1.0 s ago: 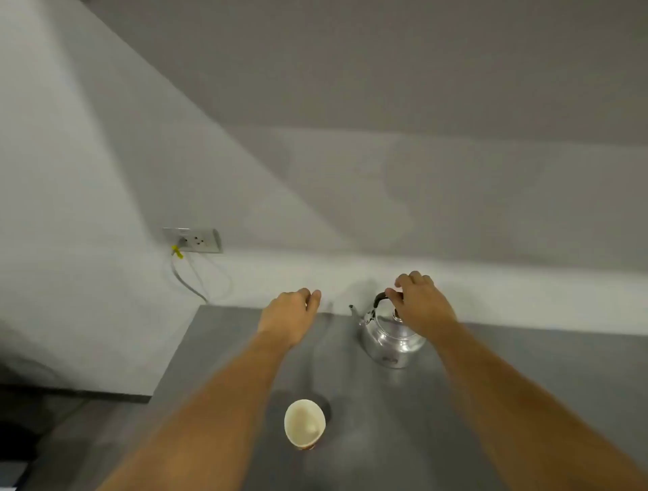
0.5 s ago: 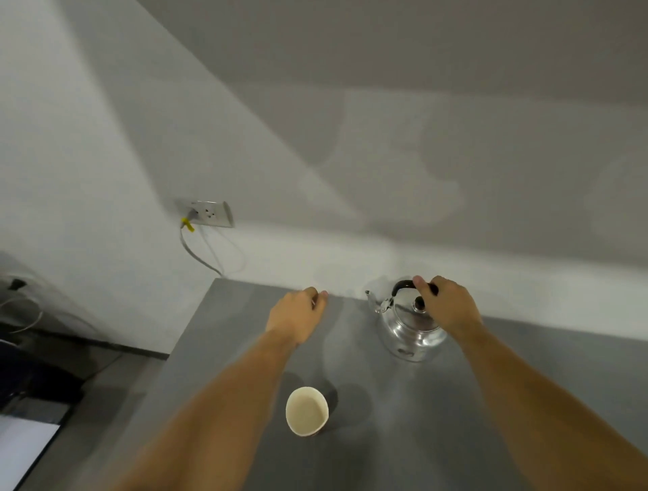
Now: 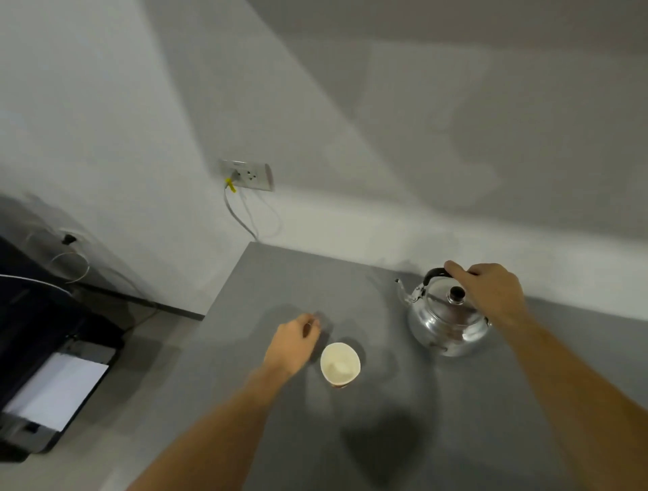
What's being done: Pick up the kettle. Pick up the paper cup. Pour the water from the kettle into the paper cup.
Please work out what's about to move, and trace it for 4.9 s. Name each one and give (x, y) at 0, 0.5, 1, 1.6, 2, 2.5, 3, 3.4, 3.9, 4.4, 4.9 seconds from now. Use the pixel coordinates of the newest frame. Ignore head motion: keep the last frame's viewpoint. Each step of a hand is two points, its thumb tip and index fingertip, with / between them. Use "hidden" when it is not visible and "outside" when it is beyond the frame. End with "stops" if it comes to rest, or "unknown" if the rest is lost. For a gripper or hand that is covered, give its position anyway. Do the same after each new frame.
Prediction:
silver kettle with black handle: (447, 317) (444, 367) (421, 379) (419, 366) (428, 354) (428, 352) (427, 351) (427, 351) (431, 350) stops
left hand: (315, 324)/(316, 332) (339, 389)/(333, 353) (350, 384)/(340, 350) stops
right hand: (450, 264)/(472, 296) (430, 308)/(457, 337) (390, 325)/(421, 349) (365, 320)/(396, 337) (354, 317)/(387, 330) (351, 317)/(381, 325) (349, 317)/(380, 328) (349, 317)/(381, 329) (349, 318)/(380, 328) (352, 315)/(383, 327) (354, 314)/(384, 326)

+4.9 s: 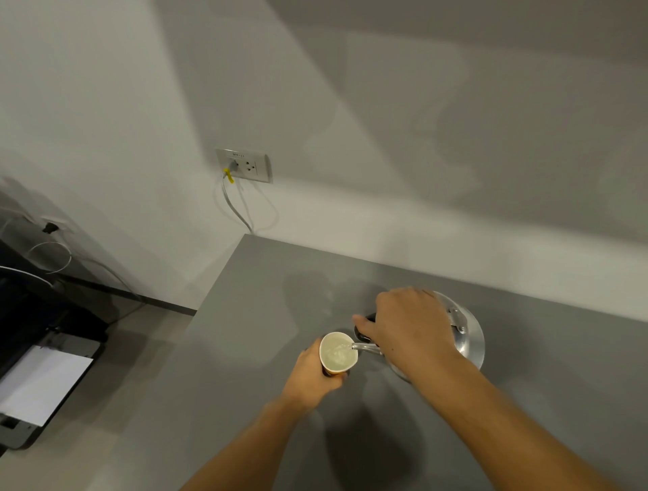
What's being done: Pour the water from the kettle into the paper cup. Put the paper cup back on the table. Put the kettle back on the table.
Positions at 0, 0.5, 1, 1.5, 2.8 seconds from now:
silver kettle with black handle: (434, 339) (422, 364) (430, 385) (457, 401) (433, 283)
left hand: (348, 376)/(341, 342) (347, 376)/(338, 343) (349, 378)/(337, 349) (350, 354)/(337, 348) (362, 258)/(354, 268)
right hand: (356, 304)/(384, 315) (380, 306)/(414, 328) (408, 321)/(441, 356) (446, 331)/(482, 371) (452, 231)/(449, 258)

